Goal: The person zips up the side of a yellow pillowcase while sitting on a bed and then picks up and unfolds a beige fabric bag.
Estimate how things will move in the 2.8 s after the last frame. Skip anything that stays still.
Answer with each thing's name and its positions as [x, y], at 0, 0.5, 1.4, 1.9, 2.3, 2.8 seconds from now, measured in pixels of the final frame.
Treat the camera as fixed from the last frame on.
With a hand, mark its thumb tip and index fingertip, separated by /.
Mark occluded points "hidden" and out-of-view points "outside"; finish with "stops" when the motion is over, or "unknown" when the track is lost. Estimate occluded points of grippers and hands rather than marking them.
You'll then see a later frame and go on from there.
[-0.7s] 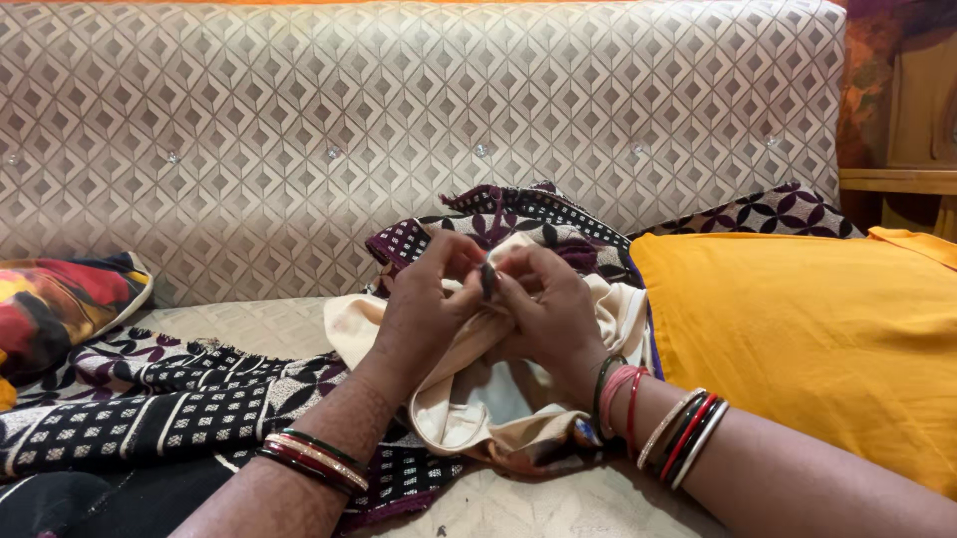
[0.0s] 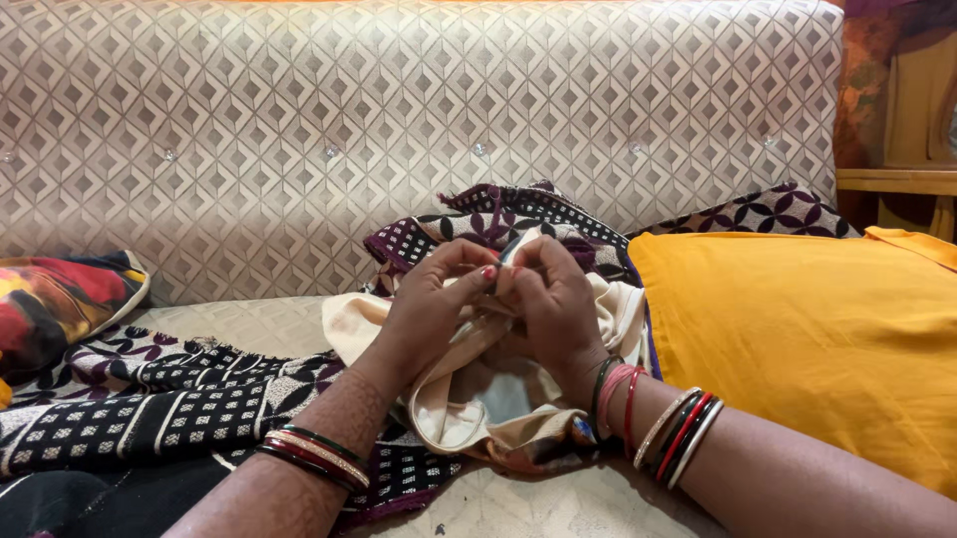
beige fabric bag: [481, 356] [480, 362] [471, 236] [466, 275] [485, 329] [525, 325]
left hand: [490, 272]/[497, 270] [502, 287]/[489, 235] [269, 101]/[265, 91] [261, 138]/[294, 137] [323, 238]/[335, 234] [366, 249]/[362, 204]
right hand: [519, 271]/[516, 271] [490, 288]/[493, 273] [671, 52]/[652, 53] [673, 76]/[661, 99] [635, 198]/[633, 222] [630, 211]/[632, 195]

